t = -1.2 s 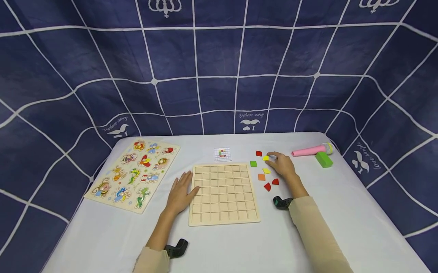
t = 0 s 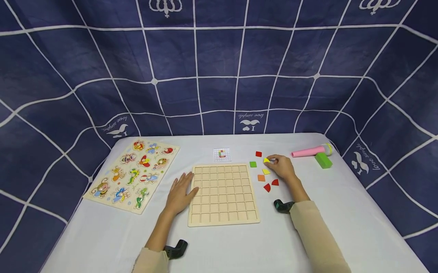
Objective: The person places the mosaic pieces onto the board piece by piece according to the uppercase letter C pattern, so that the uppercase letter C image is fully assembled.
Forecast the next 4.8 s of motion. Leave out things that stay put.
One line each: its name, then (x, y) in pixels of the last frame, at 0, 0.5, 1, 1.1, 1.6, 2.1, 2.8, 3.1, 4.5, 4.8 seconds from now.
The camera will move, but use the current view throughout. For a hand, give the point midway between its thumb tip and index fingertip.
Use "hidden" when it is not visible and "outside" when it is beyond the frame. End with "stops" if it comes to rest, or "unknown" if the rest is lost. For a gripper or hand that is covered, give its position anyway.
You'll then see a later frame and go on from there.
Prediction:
yellow quarter-circle tile: (266, 160) (238, 166) (228, 174) stops
red square tile: (259, 154) (259, 154) (259, 154) (259, 154) (259, 154) (258, 154) (238, 157) (224, 169) (221, 175) (222, 175)
right hand: (266, 163) (236, 170) (225, 175) (225, 176) (235, 167) (257, 154) (236, 159) (222, 171) (219, 176) (219, 175)

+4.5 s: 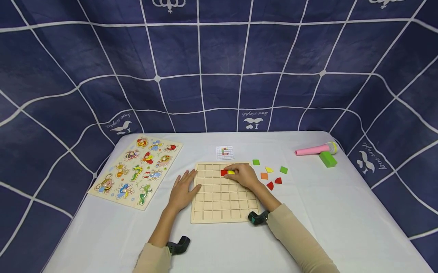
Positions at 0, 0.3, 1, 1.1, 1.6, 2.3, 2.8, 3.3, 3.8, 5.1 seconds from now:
yellow quarter-circle tile: (269, 169) (269, 169) (269, 169) (269, 169) (268, 169) (268, 169) (270, 165) (265, 160) (222, 166) (216, 174)
right hand: (221, 174) (222, 173) (224, 173) (225, 173) (256, 164) (267, 171) (272, 167) (267, 162) (222, 167) (253, 163)

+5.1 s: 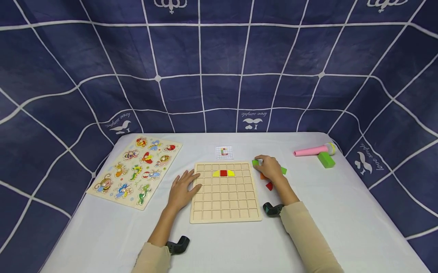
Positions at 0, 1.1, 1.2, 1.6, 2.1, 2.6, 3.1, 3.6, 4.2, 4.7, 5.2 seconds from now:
green square tile: (256, 162) (222, 173) (218, 177) (216, 180) stops
green square tile: (283, 171) (283, 171) (283, 171) (283, 171) (283, 171) (283, 170) (283, 170) (280, 168) (224, 181) (216, 187) (216, 187)
right hand: (252, 163) (219, 175) (215, 178) (212, 182) (218, 181) (258, 172) (286, 173) (282, 171) (225, 184) (215, 190) (214, 189)

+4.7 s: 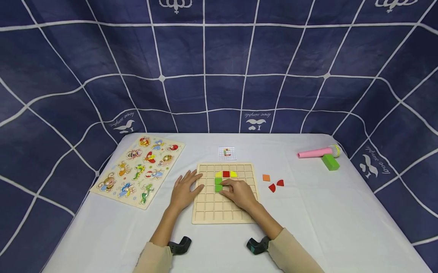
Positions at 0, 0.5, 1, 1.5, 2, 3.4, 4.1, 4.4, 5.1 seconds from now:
red quarter-circle tile: (272, 188) (272, 188) (272, 188) (272, 187) (269, 188) (269, 189) (270, 188) (270, 187) (253, 188)
right hand: (217, 190) (217, 190) (233, 188) (268, 189) (267, 191) (269, 192) (270, 191) (273, 191) (255, 191)

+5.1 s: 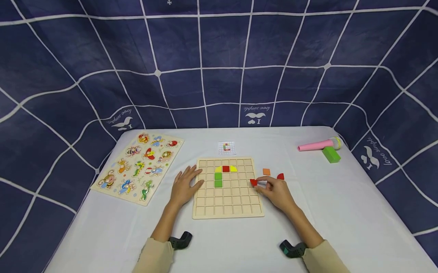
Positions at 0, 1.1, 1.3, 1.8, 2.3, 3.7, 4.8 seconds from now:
red quarter-circle tile: (253, 183) (219, 191) stops
orange square tile: (266, 171) (266, 171) (266, 171) (266, 171) (266, 171) (227, 191) (226, 190)
right hand: (255, 186) (218, 195) (217, 195) (223, 191) (267, 174) (226, 193) (220, 193)

